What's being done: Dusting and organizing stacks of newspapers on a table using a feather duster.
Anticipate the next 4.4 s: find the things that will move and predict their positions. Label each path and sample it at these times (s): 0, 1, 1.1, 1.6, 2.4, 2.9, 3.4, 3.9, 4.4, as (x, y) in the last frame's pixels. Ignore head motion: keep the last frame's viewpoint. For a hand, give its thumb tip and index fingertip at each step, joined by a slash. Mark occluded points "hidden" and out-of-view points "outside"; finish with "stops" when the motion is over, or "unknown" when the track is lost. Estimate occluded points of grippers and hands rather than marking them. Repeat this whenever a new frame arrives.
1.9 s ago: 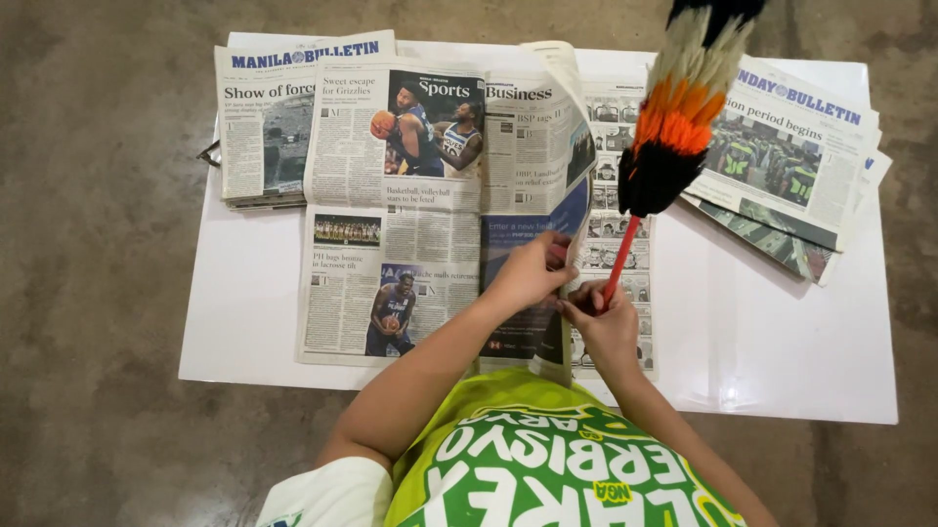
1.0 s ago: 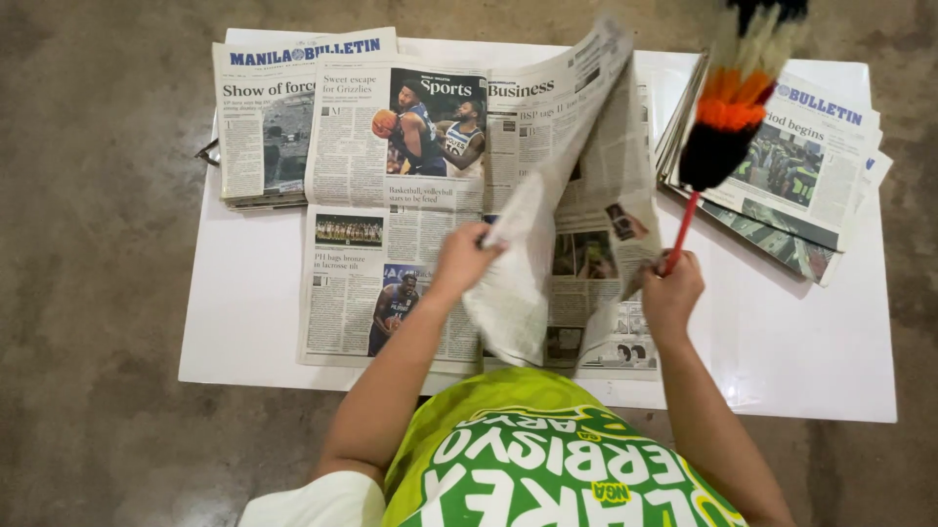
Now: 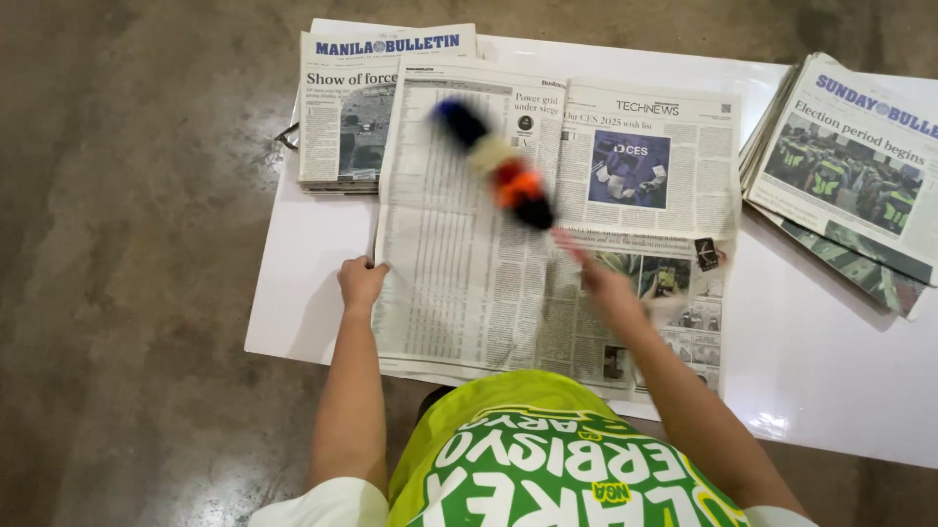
multicolored feather duster with red handle: (514, 181) (638, 237) (525, 319) (743, 221) (874, 42) (731, 68) (883, 88) (868, 154) (519, 239)
Manila Bulletin newspaper, 'INC peace rally' issue: (553, 227) (540, 219) (542, 219) (532, 218) (552, 206) (547, 210) (558, 213) stops
left hand: (388, 268)/(376, 269) (367, 252)/(367, 256) (369, 250)/(367, 255) (364, 250)/(361, 255) (412, 239)/(356, 210) (632, 225)/(606, 166) (508, 219)/(500, 201) (394, 278)/(389, 279) (402, 273)/(390, 272)
right hand: (584, 280)/(575, 256) (680, 343)/(680, 317) (637, 368)/(616, 351) (691, 343)/(721, 345) (688, 245)/(733, 255) (610, 286)/(656, 287) (707, 271)/(739, 289) (752, 271)/(762, 291) (608, 317)/(600, 297)

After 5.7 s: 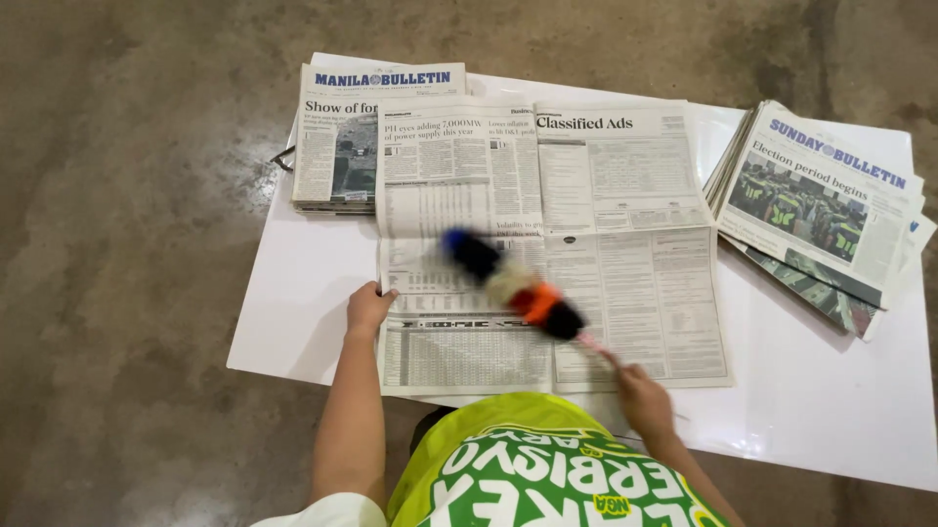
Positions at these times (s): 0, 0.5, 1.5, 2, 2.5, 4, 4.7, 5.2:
multicolored feather duster with red handle: (533, 300) (731, 228) (672, 158) (782, 166) (790, 196) (745, 248) (699, 161) (667, 169)
Manila Bulletin newspaper, 'INC peace rally' issue: (545, 239) (544, 237) (545, 244) (541, 252) (547, 242) (545, 245) (536, 241) (516, 245)
left hand: (392, 294)/(386, 298) (395, 293)/(382, 296) (620, 302)/(584, 248) (510, 260)/(499, 267) (390, 311)/(379, 311) (399, 302)/(380, 293) (512, 261)/(508, 250) (590, 288)/(578, 275)
right hand: (616, 381)/(609, 353) (692, 333)/(717, 348) (587, 331)/(628, 337) (681, 314)/(700, 323) (714, 301)/(725, 321) (737, 355)/(751, 346) (624, 309)/(650, 313) (583, 327)/(615, 348)

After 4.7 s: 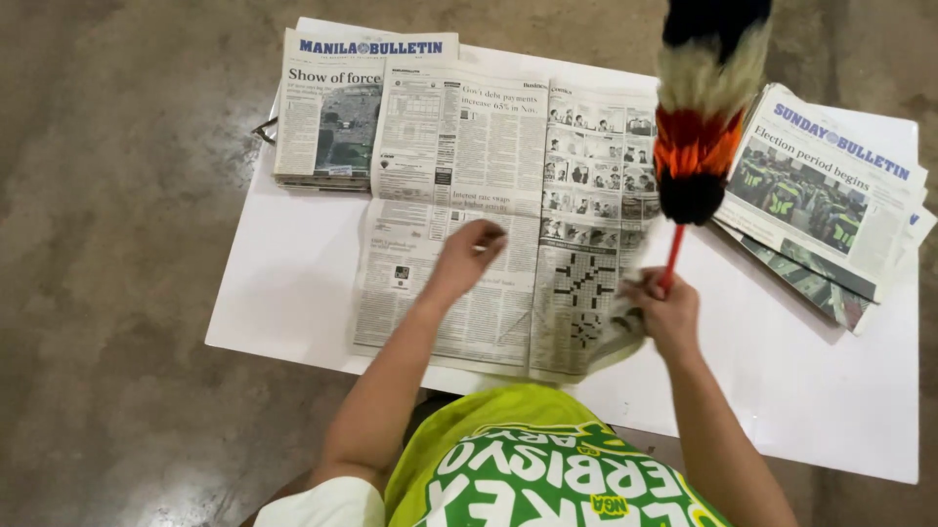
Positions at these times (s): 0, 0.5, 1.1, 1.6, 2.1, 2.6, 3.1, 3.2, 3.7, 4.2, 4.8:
multicolored feather duster with red handle: (698, 143) (666, 149) (891, 187) (630, 206) (678, 178) (595, 252) (743, 241) (729, 226) (682, 169) (558, 177) (654, 212)
Manila Bulletin newspaper, 'INC peace rally' issue: (531, 222) (510, 226) (562, 232) (550, 222) (554, 234) (557, 231) (545, 229) (543, 227) (524, 229) (552, 250) (559, 245)
left hand: (506, 242)/(503, 232) (584, 270)/(573, 257) (445, 243)/(432, 248) (392, 269)/(376, 269) (392, 280)/(382, 281) (390, 271)/(382, 276) (385, 269)/(367, 256) (387, 270)/(375, 259) (430, 270)/(424, 248) (488, 281)/(469, 281) (478, 281)/(467, 284)
right hand: (618, 292)/(643, 297) (577, 309)/(607, 330) (742, 304)/(745, 308) (630, 295)/(625, 297) (676, 293)/(675, 267) (659, 349)/(653, 320) (682, 331)/(702, 350) (678, 332)/(688, 334) (585, 300)/(602, 309) (569, 291)/(554, 307) (676, 312)/(676, 299)

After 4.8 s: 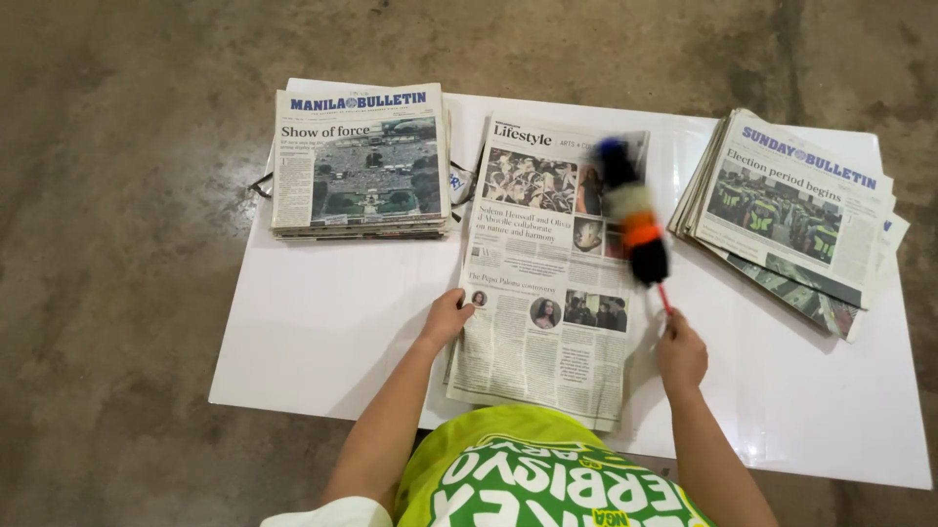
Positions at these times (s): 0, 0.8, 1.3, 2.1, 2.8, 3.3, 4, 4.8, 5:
multicolored feather duster with red handle: (638, 228) (624, 196) (603, 227) (603, 333) (531, 301) (593, 319) (729, 217) (555, 300) (663, 258)
Manila Bulletin newspaper, 'INC peace rally' issue: (550, 266) (549, 267) (565, 254) (524, 271) (538, 285) (547, 287) (525, 237) (588, 274) (581, 282)
left hand: (473, 307)/(463, 311) (473, 354)/(468, 349) (473, 266)/(477, 257) (523, 373)/(534, 341) (516, 388)/(535, 361) (474, 312)/(471, 297) (470, 228)/(482, 205) (499, 307)/(482, 279) (496, 308)/(478, 282)
right hand: (669, 324)/(668, 312) (665, 288)/(668, 273) (662, 305)/(662, 290) (645, 362)/(647, 352) (621, 339)/(621, 338) (684, 370)/(679, 358) (727, 322)/(731, 318) (627, 374)/(627, 357) (688, 355)/(693, 346)

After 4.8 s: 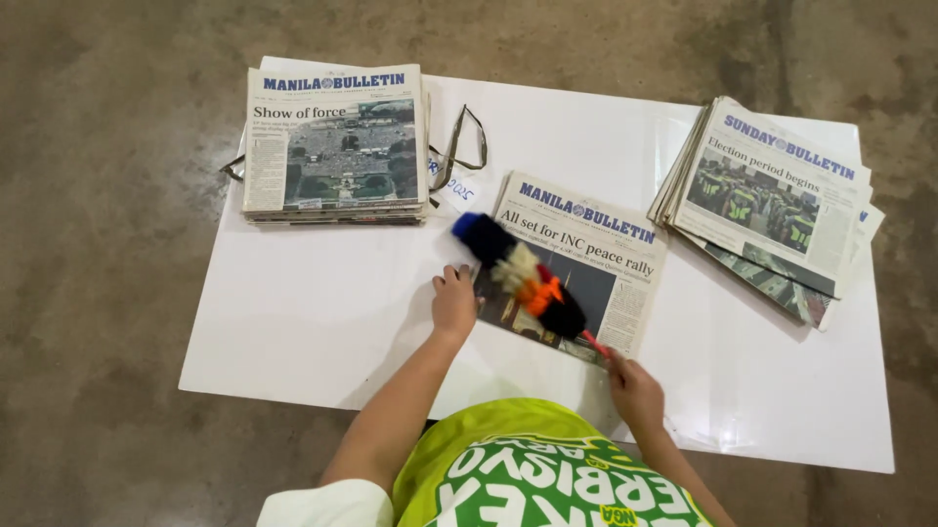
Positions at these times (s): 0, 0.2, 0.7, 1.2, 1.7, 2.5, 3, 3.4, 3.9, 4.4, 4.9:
multicolored feather duster with red handle: (536, 293) (644, 251) (605, 259) (654, 238) (590, 154) (476, 119) (714, 161) (846, 230) (854, 280) (815, 271) (803, 270)
Manila Bulletin newspaper, 'INC peace rally' issue: (569, 266) (562, 274) (562, 276) (537, 248) (367, 104) (360, 148) (333, 134) (292, 121) stops
Sunday Bulletin newspaper, 'Election period begins' issue: (767, 192) (767, 192) (767, 192) (767, 192) (767, 192) (767, 192) (767, 192) (767, 192) (767, 192) (767, 192) (719, 160)
left hand: (480, 299)/(464, 272) (478, 301)/(460, 275) (483, 312)/(465, 299) (455, 268)/(455, 252) (274, 185)/(272, 176) (284, 201)/(274, 194) (282, 192)/(292, 208) (412, 167)/(424, 179) (604, 171)/(584, 146) (633, 185)/(610, 166) (646, 202)/(620, 163)
right hand: (607, 365)/(607, 349) (666, 347)/(672, 337) (648, 356)/(650, 337) (647, 341)/(640, 337) (564, 285)/(557, 270) (496, 216)/(497, 191) (616, 266)/(611, 267) (722, 317)/(726, 315) (773, 357)/(766, 354) (754, 351)/(747, 355) (748, 355)/(748, 359)

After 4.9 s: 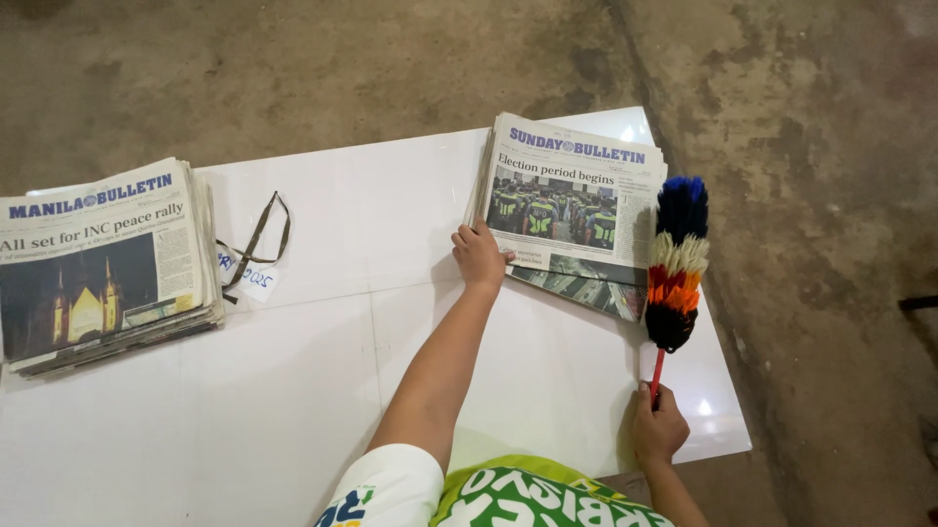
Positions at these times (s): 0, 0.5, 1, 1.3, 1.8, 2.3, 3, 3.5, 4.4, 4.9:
multicolored feather duster with red handle: (674, 287) (678, 285) (664, 195) (577, 183) (363, 240) (614, 440) (467, 301) (516, 327) (560, 316) (529, 312)
Sunday Bulletin newspaper, 'Election period begins' issue: (569, 195) (569, 194) (435, 253) (362, 374) (218, 451) (226, 408) (367, 394) (351, 407) (6, 496) (255, 377)
left hand: (513, 250)/(476, 218) (492, 239)/(493, 238) (421, 316)/(429, 309) (397, 440)/(420, 419) (305, 390)/(314, 360) (214, 399)/(210, 380) (272, 400)/(274, 396) (268, 414)/(265, 406) (195, 361)/(157, 345) (332, 451)/(340, 438)
right hand: (645, 388)/(649, 388) (647, 384)/(650, 386) (554, 317)/(568, 330) (443, 334)/(486, 343) (311, 454)/(359, 438) (465, 385)/(497, 420) (492, 412)/(503, 402) (552, 429)/(554, 401) (555, 430)/(566, 408) (530, 417)/(538, 397)

